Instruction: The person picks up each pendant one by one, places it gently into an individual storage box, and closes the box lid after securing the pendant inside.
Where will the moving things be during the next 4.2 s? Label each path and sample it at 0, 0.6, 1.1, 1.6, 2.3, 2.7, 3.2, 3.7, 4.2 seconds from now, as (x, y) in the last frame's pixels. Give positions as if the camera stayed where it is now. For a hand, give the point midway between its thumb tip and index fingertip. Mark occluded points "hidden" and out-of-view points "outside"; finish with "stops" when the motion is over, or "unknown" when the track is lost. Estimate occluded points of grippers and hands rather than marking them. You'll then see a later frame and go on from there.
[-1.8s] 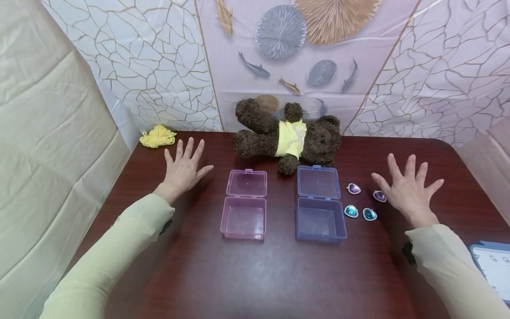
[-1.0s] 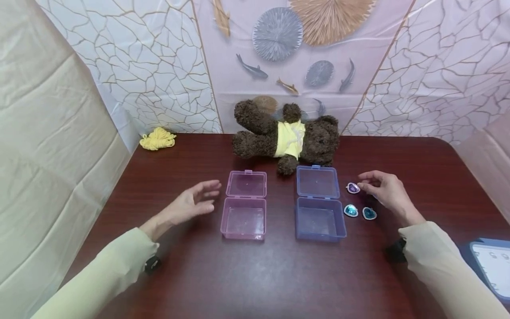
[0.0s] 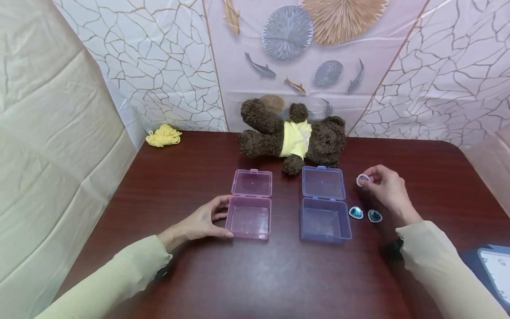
purple heart pendant: (363, 180) (260, 195) (237, 223) (236, 228) stops
purple heart pendant: (386, 198) (386, 198) (386, 198) (386, 198) (386, 198) (386, 198) (386, 198) (385, 198) (381, 177)
right hand: (364, 177) (267, 190) (244, 219) (245, 223) (246, 215) (345, 171) (388, 193) (387, 195) (383, 175)

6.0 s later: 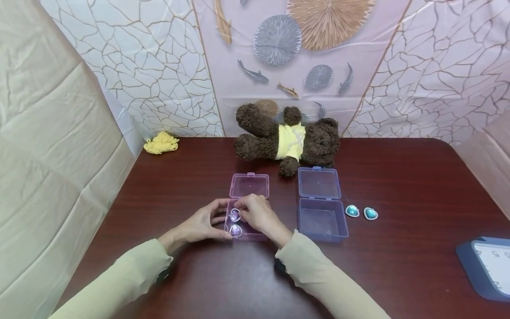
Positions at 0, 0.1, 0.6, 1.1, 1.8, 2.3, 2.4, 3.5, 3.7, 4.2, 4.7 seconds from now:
teal heart pendant: (352, 211) (352, 211) (352, 211) (352, 211) (352, 211) (352, 211) (352, 211) (352, 209) (352, 208) (334, 198) (310, 226)
left hand: (239, 218) (239, 217) (239, 217) (239, 218) (238, 217) (251, 201) (266, 207) (312, 216) stops
right hand: (242, 210) (242, 210) (243, 213) (244, 213) (248, 203) (344, 179) (352, 184) (355, 207) (355, 206) (340, 197) (315, 224)

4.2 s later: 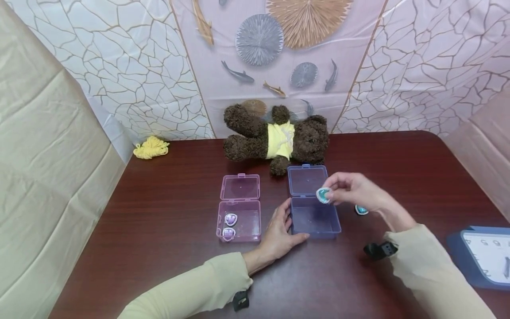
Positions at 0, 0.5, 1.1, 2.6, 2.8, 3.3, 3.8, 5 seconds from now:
teal heart pendant: (324, 195) (301, 225) (299, 230) stops
teal heart pendant: (362, 209) (362, 209) (362, 209) (360, 208) (355, 200) (313, 202) (301, 216) (297, 219)
right hand: (329, 194) (306, 222) (306, 225) (363, 205) (359, 197) (321, 199) (310, 211) (308, 208)

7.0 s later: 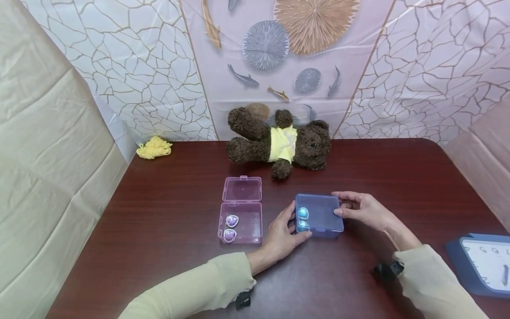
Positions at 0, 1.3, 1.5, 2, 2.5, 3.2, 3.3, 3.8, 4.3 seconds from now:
left hand: (307, 215) (266, 195) (225, 195) (226, 218) (231, 219) (232, 220) (232, 219) (232, 218) (232, 208)
right hand: (338, 201) (343, 183) (332, 175) (270, 185) (264, 186) (263, 188) (264, 191) (264, 206) (265, 202)

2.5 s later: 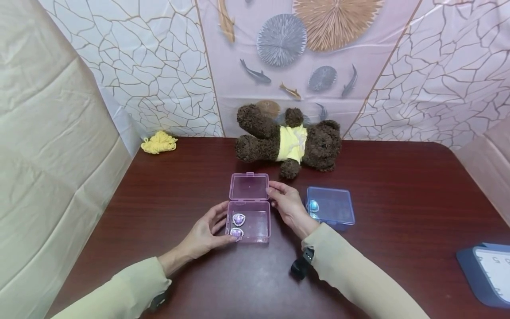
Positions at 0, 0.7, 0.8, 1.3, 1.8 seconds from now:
left hand: (239, 219) (240, 220) (240, 220) (240, 219) (239, 208)
right hand: (272, 186) (272, 188) (273, 192) (272, 207) (273, 203)

